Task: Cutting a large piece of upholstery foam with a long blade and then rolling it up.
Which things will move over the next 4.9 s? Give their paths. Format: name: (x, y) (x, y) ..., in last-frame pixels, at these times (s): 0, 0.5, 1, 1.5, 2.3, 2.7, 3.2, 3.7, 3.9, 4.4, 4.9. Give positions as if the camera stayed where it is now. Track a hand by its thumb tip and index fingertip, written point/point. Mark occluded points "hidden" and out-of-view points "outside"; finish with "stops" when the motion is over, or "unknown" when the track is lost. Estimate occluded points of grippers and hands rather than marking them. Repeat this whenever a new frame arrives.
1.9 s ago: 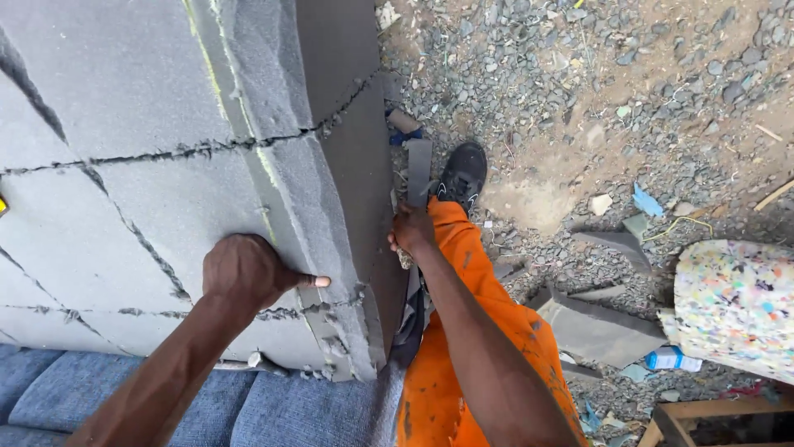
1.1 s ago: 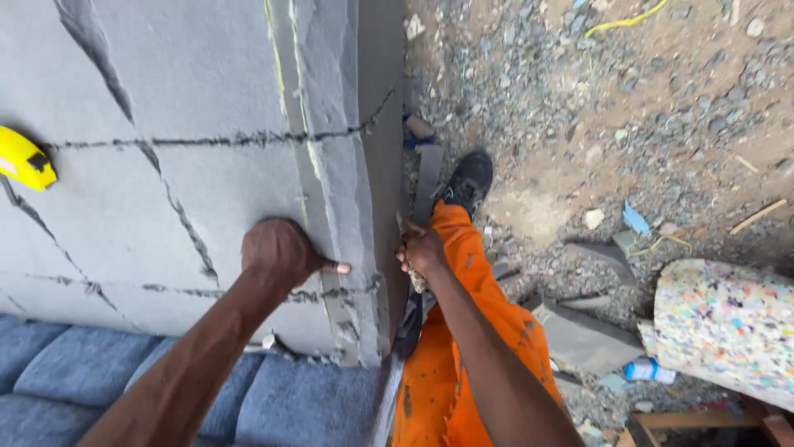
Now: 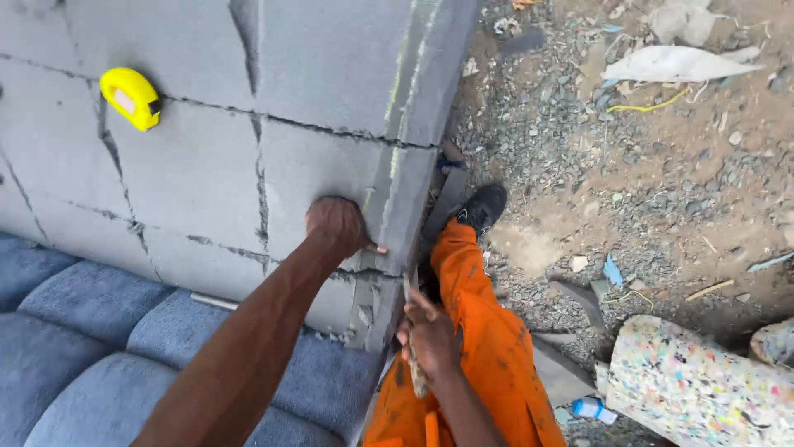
long knife: (411, 317) (391, 330) (293, 293) (184, 253) outside outside outside outside outside outside outside
left hand: (386, 251)/(345, 225) (394, 250)/(356, 217) (392, 231)/(363, 211) (103, 234)/(90, 236) (74, 188)/(11, 182) (89, 183)/(20, 177) (86, 183)/(19, 174) (87, 179)/(21, 171) (82, 179)/(17, 172) (85, 180)/(19, 173) (78, 185)/(15, 176)
right hand: (411, 296)/(409, 284) (391, 306)/(388, 292) unknown

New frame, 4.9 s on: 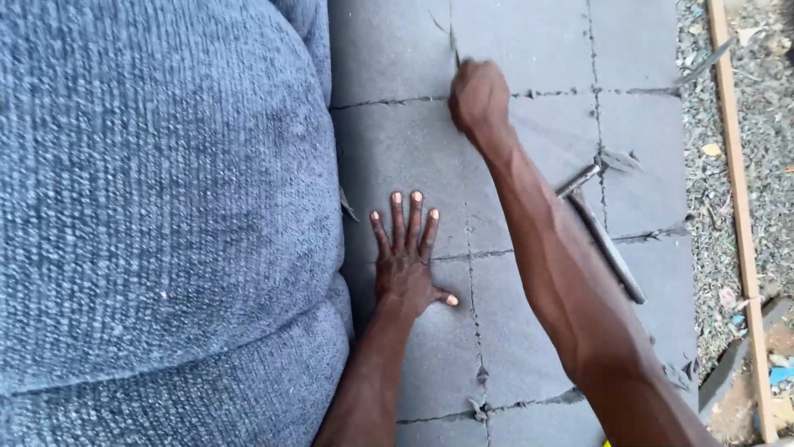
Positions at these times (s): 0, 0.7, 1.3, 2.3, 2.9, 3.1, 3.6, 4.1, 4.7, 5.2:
long knife: (457, 60) (461, 88) (468, 162) (462, 194) (479, 257) (472, 244) (473, 244) (479, 301) (476, 309) (473, 353)
left hand: (460, 303)/(437, 211) (459, 304)/(437, 208) (459, 303)/(435, 210) (458, 295)/(436, 206) (457, 292)/(437, 201) (458, 294)/(436, 200) (458, 293)/(436, 201) (461, 296)/(437, 202) (460, 297)/(435, 202) (450, 291)/(428, 198)
right hand: (473, 89)/(474, 93) (472, 123)/(481, 118) (460, 180)/(473, 195) (469, 212)/(472, 222) (479, 273)/(483, 283) (476, 257)/(469, 277) (476, 267)/(472, 283) (483, 316)/(486, 330) (478, 329)/(480, 341) (478, 376)/(484, 378)

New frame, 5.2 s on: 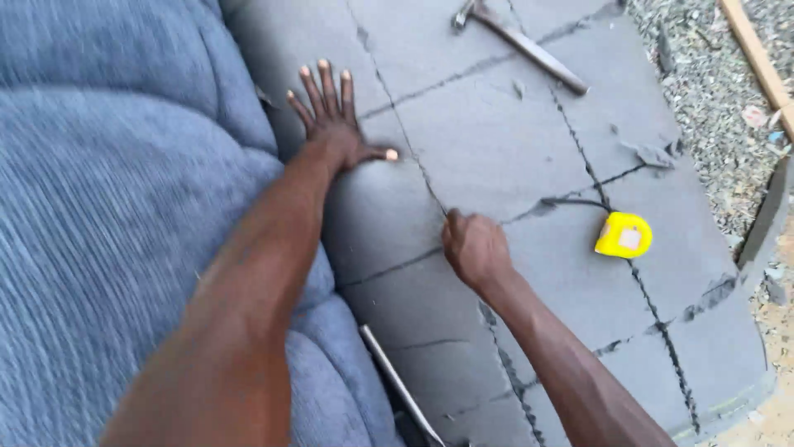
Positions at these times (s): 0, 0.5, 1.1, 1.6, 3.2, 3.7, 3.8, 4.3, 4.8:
long knife: (440, 207) (474, 277) (531, 440) outside outside (668, 169) (655, 153) (710, 230) (703, 302)
small grey foam sliver: hidden hidden hidden hidden (736, 280) (736, 280) (736, 280) (736, 280) (716, 278)
left hand: (402, 158)/(348, 73) (407, 165)/(365, 124) (454, 362)/(437, 337) outside (688, 395)/(660, 337) (661, 185)/(647, 158) (646, 167)/(636, 162) (728, 242)/(737, 248) (719, 282)/(709, 282)
right hand: (450, 225)/(461, 230) (481, 292)/(487, 306) outside outside outside (714, 200)/(690, 206) (700, 184)/(684, 190) (782, 242)/(760, 245) (732, 263)/(716, 264)

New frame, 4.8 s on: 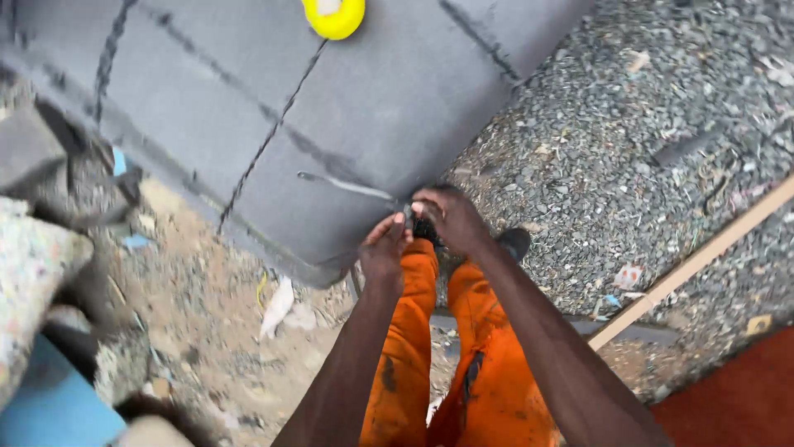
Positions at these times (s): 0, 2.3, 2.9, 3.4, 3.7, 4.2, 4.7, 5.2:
long knife: (362, 190) outside outside outside outside outside outside outside
left hand: (401, 219)/(401, 217) outside outside outside outside outside outside outside
right hand: (415, 203)/(413, 197) outside/(659, 14) outside outside outside outside outside outside

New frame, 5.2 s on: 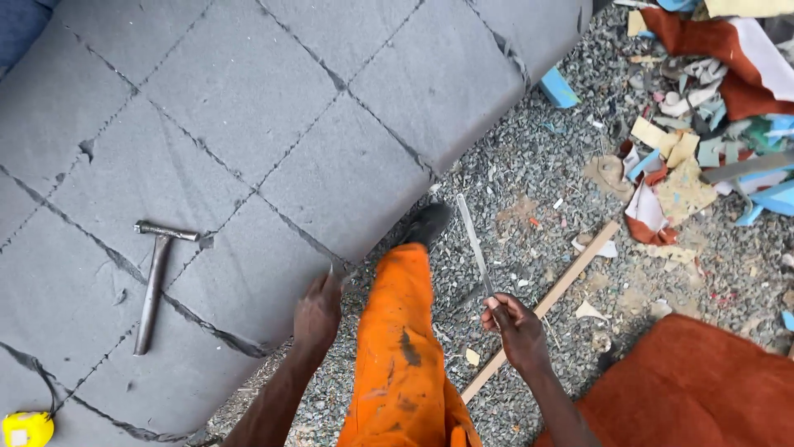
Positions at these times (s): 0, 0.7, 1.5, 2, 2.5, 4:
long knife: (475, 251) (424, 139) (495, 168) (526, 57) (505, 39) outside
left hand: (341, 290)/(338, 271) (421, 159)/(418, 141) (432, 238)/(432, 210) (513, 81)/(491, 42) (505, 66)/(506, 69) (449, 81)/(429, 91)
right hand: (491, 305)/(486, 299) (456, 171)/(454, 175) (518, 202)/(511, 210) (540, 102)/(531, 111) (534, 83)/(520, 90) outside

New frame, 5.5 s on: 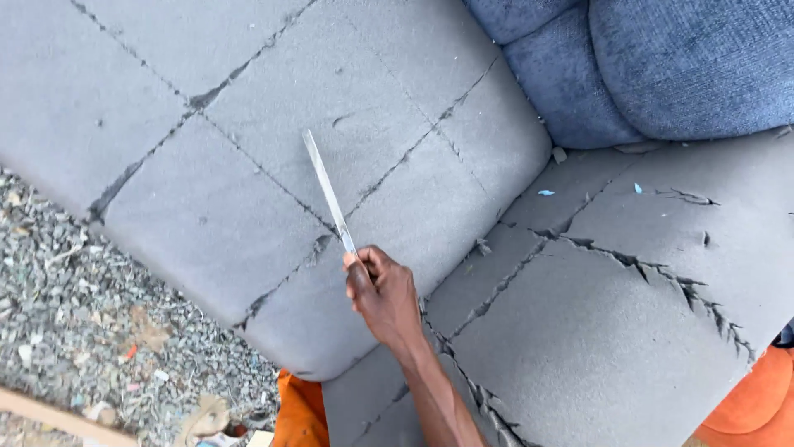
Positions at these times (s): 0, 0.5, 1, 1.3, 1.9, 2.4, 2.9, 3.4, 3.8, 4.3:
long knife: (331, 199) (298, 218) (247, 258) (263, 266) (453, 41) outside outside outside outside outside
right hand: (355, 261)/(347, 275) (326, 274)/(316, 282) (293, 312)/(286, 323) (302, 318)/(293, 337) (520, 107)/(486, 53) outside outside outside outside outside

